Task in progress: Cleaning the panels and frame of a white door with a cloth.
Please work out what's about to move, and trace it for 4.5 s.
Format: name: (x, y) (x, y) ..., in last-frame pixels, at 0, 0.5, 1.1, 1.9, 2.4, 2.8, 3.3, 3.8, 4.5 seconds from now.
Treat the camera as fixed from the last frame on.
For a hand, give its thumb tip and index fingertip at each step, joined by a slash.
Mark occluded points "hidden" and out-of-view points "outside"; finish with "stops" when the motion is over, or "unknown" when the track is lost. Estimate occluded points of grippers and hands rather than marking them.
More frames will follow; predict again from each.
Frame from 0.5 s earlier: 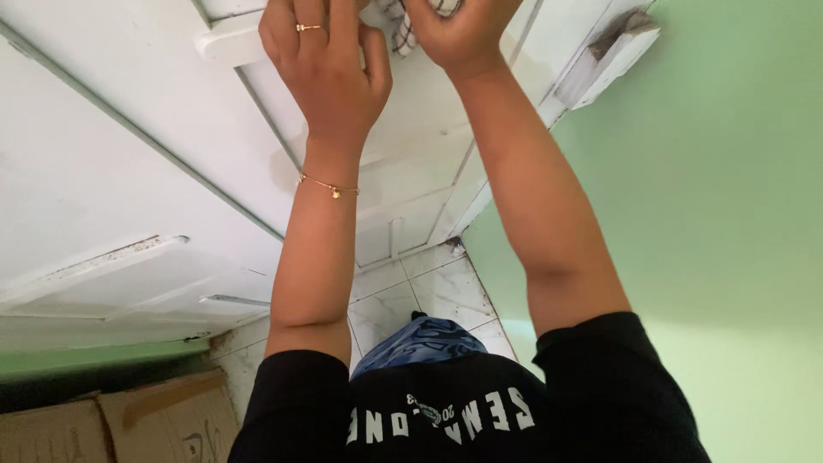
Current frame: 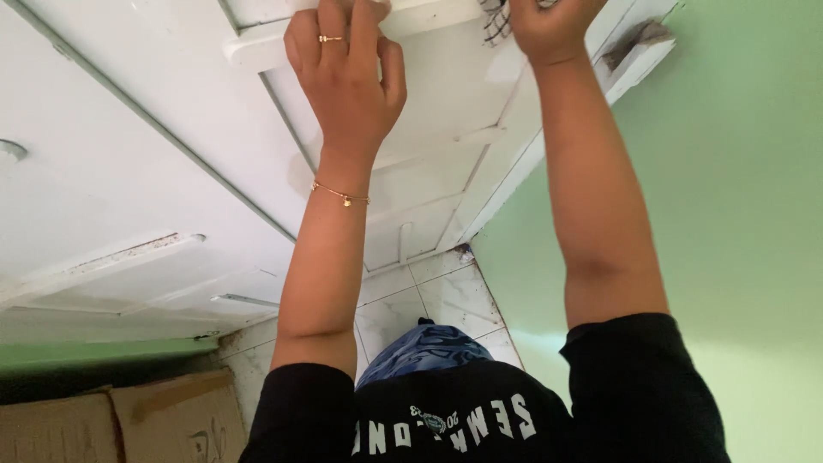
black and white checkered cloth: hidden outside outside (462, 1) outside outside (431, 1) outside outside
left hand: (373, 39)/(381, 8) (384, 33)/(386, 7) (380, 38)/outside (377, 30)/(386, 1) (377, 29)/outside (372, 26)/outside (374, 29)/outside (373, 25)/outside (374, 29)/outside

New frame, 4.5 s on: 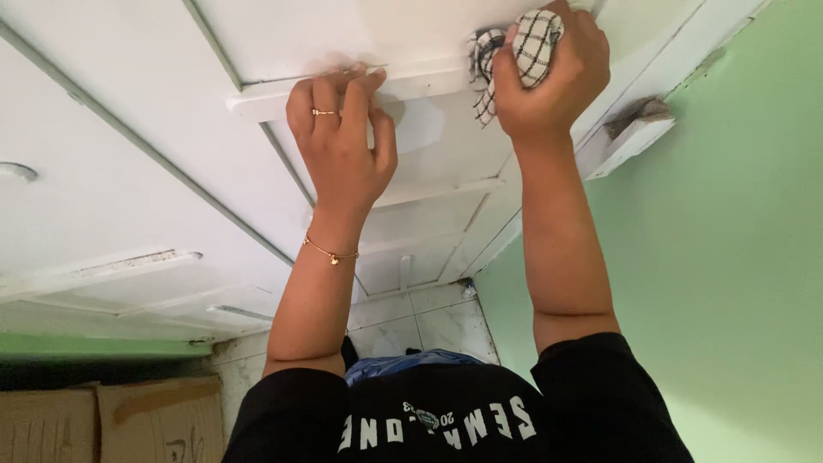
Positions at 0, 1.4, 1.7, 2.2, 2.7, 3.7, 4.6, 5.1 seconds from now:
black and white checkered cloth: (521, 54) (417, 61) (489, 51) (444, 61) (524, 42) (422, 68) (476, 64) (422, 85)
right hand: (499, 43)/(534, 9) (404, 65)/(442, 14) (470, 56)/(513, 6) (434, 57)/(478, 8) (512, 32)/outside (413, 69)/(450, 20) (455, 67)/(486, 26) (404, 87)/(437, 48)

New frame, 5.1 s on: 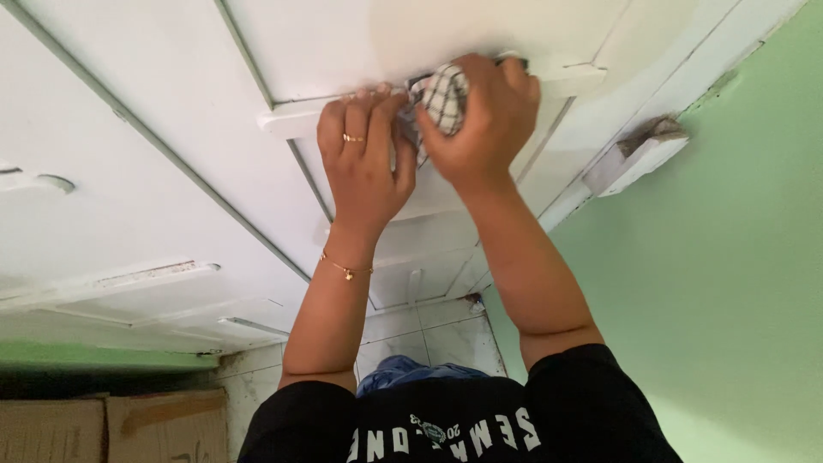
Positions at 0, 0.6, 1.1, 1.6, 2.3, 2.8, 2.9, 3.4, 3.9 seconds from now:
black and white checkered cloth: (440, 100) (366, 134) (338, 135) (335, 136) (332, 147) (292, 149) (294, 146) (328, 149) (312, 159)
left hand: (395, 130)/(399, 98) (399, 216)/(366, 143) (329, 170)/(340, 143) (369, 186)/(353, 138) (367, 172)/(351, 144) (326, 172)/(312, 144) (328, 171)/(313, 141) (359, 171)/(344, 147) (339, 180)/(322, 153)
right hand: (422, 101)/(456, 65) (359, 188)/(358, 94) (452, 136)/(445, 99) (488, 139)/(478, 119) (483, 143)/(473, 121) (479, 141)/(474, 116) (477, 141)/(475, 113) stops

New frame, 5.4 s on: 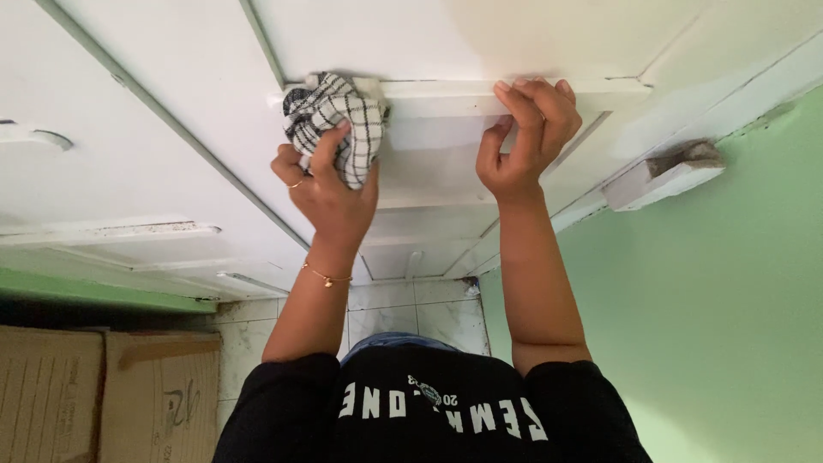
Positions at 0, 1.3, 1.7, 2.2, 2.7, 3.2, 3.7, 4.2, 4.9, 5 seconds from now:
black and white checkered cloth: (334, 126) (266, 141) (283, 165) (270, 154) (257, 149) (278, 176) (291, 166) (266, 130) (269, 152) (276, 161)
left hand: (364, 155)/(336, 128) (291, 176)/(244, 138) (305, 196)/(264, 158) (300, 185)/(251, 149) (298, 190)/(253, 151) (307, 207)/(274, 174) (319, 192)/(281, 163) (306, 160)/(264, 135) (307, 172)/(264, 150) (313, 181)/(271, 160)
right hand: (508, 123)/(498, 90) (502, 121)/(495, 90) (501, 125)/(494, 91) (500, 125)/(498, 89) (504, 130)/(509, 99) (506, 130)/(511, 97) (500, 131)/(504, 99) (496, 129)/(495, 98) (491, 130)/(486, 100) (489, 131)/(485, 99)

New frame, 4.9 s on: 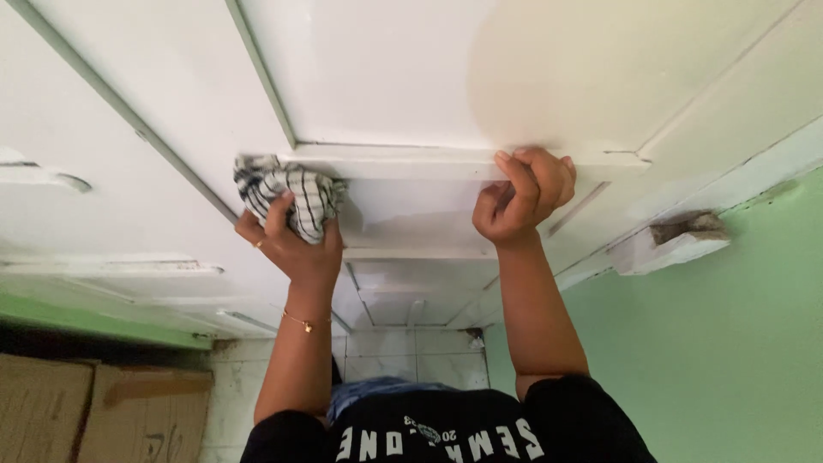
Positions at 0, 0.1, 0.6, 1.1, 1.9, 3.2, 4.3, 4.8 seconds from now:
black and white checkered cloth: (291, 194) (296, 202) (305, 190) (320, 202) (298, 182) (310, 198) (308, 191) (346, 176)
left hand: (325, 214)/(288, 194) (330, 222)/(292, 202) (344, 216)/(310, 192) (347, 227)/(322, 205) (332, 200)/(296, 185) (336, 219)/(306, 203) (337, 208)/(307, 195) (369, 189)/(355, 171)
right hand: (506, 182)/(503, 157) (504, 183)/(503, 156) (491, 176)/(497, 144) stops

